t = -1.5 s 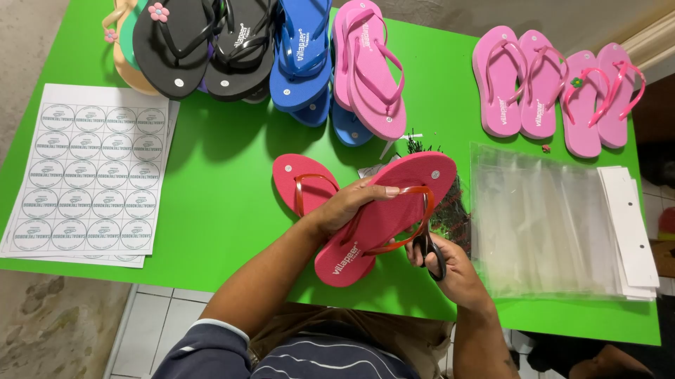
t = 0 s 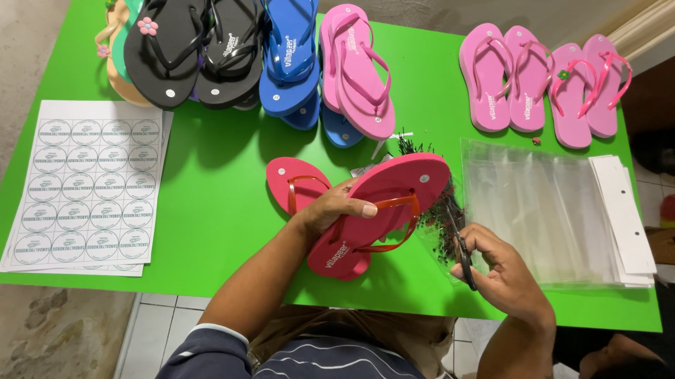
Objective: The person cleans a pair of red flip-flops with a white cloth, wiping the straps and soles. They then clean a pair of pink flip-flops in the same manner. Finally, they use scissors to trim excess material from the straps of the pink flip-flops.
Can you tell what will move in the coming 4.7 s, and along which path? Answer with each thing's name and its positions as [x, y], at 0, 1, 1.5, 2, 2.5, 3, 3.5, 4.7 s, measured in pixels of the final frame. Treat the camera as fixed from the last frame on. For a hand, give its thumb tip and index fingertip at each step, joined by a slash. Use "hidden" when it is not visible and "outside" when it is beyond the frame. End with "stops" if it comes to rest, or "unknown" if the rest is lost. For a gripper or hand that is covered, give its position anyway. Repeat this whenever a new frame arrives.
red flip-flop: [380, 216] [345, 176] [338, 172] [368, 201] [367, 194] [342, 174] [354, 178] [375, 202]
black-handled scissors: [461, 248] [485, 218] stops
crumpled white cloth: hidden [390, 209] [387, 209] [414, 166] [406, 175] [375, 205] [387, 201] [417, 186]
left hand: [373, 212]/[399, 184] [310, 132]/[353, 124] [309, 125]/[353, 131] [369, 163]/[389, 164] [362, 150]/[378, 148] [322, 151]/[344, 142] [341, 150]/[350, 137] [377, 160]/[394, 183]
right hand: [450, 266]/[472, 265] [473, 222]/[500, 229] [392, 225]/[402, 201] [419, 167]/[423, 156] [397, 173]/[405, 158] [364, 196]/[370, 191] [383, 186]/[389, 173] [413, 171]/[411, 165]

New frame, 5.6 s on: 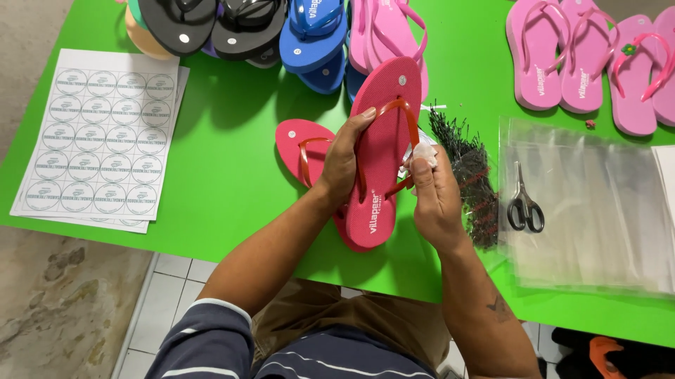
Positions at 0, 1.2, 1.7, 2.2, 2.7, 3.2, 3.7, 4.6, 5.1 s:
red flip-flop: [381, 153] [392, 179] [383, 157] [377, 148] [390, 196] [394, 174] [400, 174] [406, 171] [395, 156]
crumpled white cloth: [423, 156] [425, 153] [398, 177] [375, 184] [443, 139] [448, 148] [455, 138] [426, 158] [407, 165]
left hand: [369, 110]/[376, 121] [413, 141]/[410, 117] [378, 113]/[394, 104] [356, 97]/[394, 118] [415, 140]/[432, 173] [398, 107]/[420, 132] [397, 103]/[421, 133] [403, 125]/[431, 135] [389, 116]/[421, 121]
right hand: [420, 159]/[407, 167] [430, 156]/[423, 150] [403, 184]/[392, 180] [371, 189]/[367, 184] [444, 147]/[447, 136] [434, 149]/[441, 132] [439, 147]/[453, 126] [426, 154]/[426, 148] [407, 164]/[404, 154]

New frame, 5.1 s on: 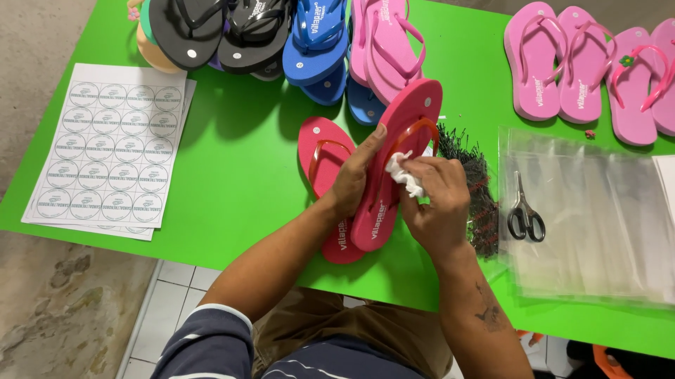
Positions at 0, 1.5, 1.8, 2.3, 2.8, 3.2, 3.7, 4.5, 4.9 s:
red flip-flop: [391, 165] [380, 196] [373, 177] [323, 142] [333, 142] [323, 117] [385, 198] [394, 222] [400, 237]
red flip-flop: [330, 175] [330, 175] [330, 175] [330, 175] [330, 175] [330, 175] [330, 175] [324, 196] [314, 192]
crumpled white cloth: [404, 175] [441, 170] [454, 161] [410, 181] [374, 199] [397, 190] [460, 174] [451, 175] [449, 174]
left hand: [385, 127]/[417, 131] [411, 160]/[423, 186] [403, 135]/[422, 145] [344, 104]/[377, 109] [330, 107]/[371, 116] [281, 81]/[331, 82] [377, 129]/[381, 122] [323, 157]/[307, 167] [333, 159]/[321, 153]
right hand: [404, 174]/[401, 163] [426, 161]/[433, 152] [447, 148]/[453, 144] [394, 173]/[398, 168] [366, 201]/[363, 194] [391, 193]/[387, 186] [437, 157]/[426, 164] [429, 160]/[440, 197] [420, 163]/[440, 163]

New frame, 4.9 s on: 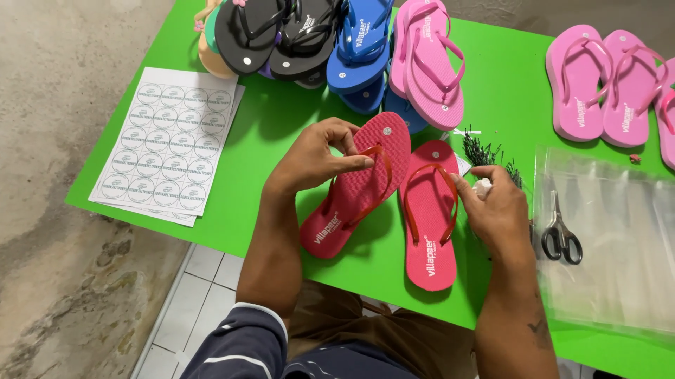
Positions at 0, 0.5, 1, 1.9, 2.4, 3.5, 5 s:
red flip-flop: [358, 186] [426, 179] [436, 179] [415, 166] [407, 155] [394, 155] [413, 189]
crumpled white cloth: [482, 188] [489, 192] [492, 188] [444, 154] [393, 173] [403, 190] [443, 149]
left hand: [369, 165]/[358, 158] [424, 150]/[418, 138] [412, 132]/[447, 157] [405, 126]/[446, 131] [389, 147]/[407, 172] [376, 118]/[416, 123] [418, 141]/[452, 151]
right hand: [452, 176]/[472, 177] [461, 168]/[451, 188] [467, 166]/[456, 174] [448, 160]/[459, 149] [396, 177]/[400, 173] [396, 190]/[400, 182] [447, 149]/[445, 138]

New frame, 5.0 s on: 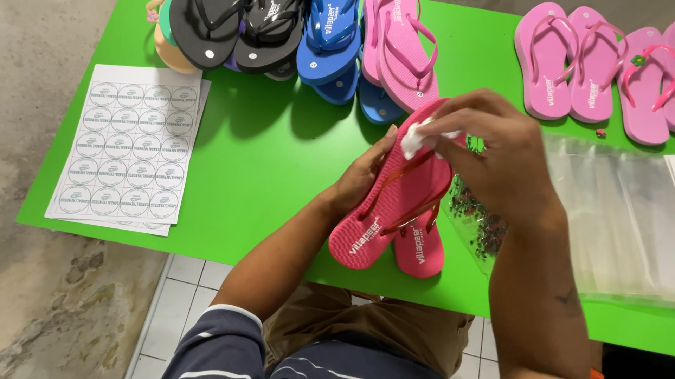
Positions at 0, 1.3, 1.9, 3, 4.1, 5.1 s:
red flip-flop: [419, 237] [419, 237] [419, 237] [419, 237] [419, 237] [422, 193]
red flip-flop: [395, 186] [388, 158] [367, 137] [367, 140] [366, 142] [432, 249]
crumpled white cloth: [422, 138] [406, 142] [375, 181] [390, 231] [408, 208] [511, 281]
left hand: [396, 129]/[431, 138] [368, 106]/[404, 118] [332, 92]/[371, 92] [320, 91]/[377, 94] [338, 95]/[355, 114] [421, 163]/[401, 150]
right hand: [426, 137]/[423, 127] [401, 143]/[406, 127] [367, 186]/[371, 172] [391, 232]/[386, 223] [402, 211]/[403, 202] [515, 238]/[506, 223]

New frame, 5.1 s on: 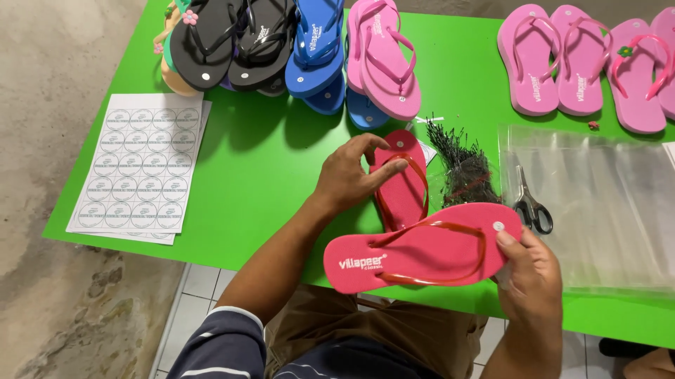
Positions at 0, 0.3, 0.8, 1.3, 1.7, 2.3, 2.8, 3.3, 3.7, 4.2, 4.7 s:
red flip-flop: [401, 192] [400, 181] [362, 136] [364, 141] [371, 140] [387, 151] [501, 51] [446, 26] [418, 41] stops
red flip-flop: [424, 249] [450, 244] [459, 219] [444, 208] [436, 202] [397, 221] [498, 111] [448, 61] [426, 73] [426, 66] [426, 66]
crumpled white cloth: [503, 277] [524, 309] [492, 304] [483, 290] [462, 287] hidden hidden hidden hidden hidden hidden
small white paper tags: [427, 153] [427, 153] hidden hidden hidden hidden [408, 165] stops
left hand: [404, 165]/[386, 154] [383, 163]/[370, 165] [333, 116]/[310, 81] [354, 124]/[336, 88] [364, 128]/[348, 90] [373, 148]/[358, 123] [402, 162]/[398, 150] [397, 164]/[400, 156] [393, 162]/[399, 156] [396, 166]/[397, 146] [396, 162]/[401, 144]
right hand: [503, 234]/[495, 219] [524, 279]/[509, 236] [502, 282]/[532, 248] [493, 266]/[517, 232] [472, 261]/[501, 233] [404, 260]/[426, 209] [495, 146]/[525, 112] [446, 75]/[457, 54] [438, 77]/[436, 72] [424, 140]/[423, 134] [415, 158]/[421, 163]

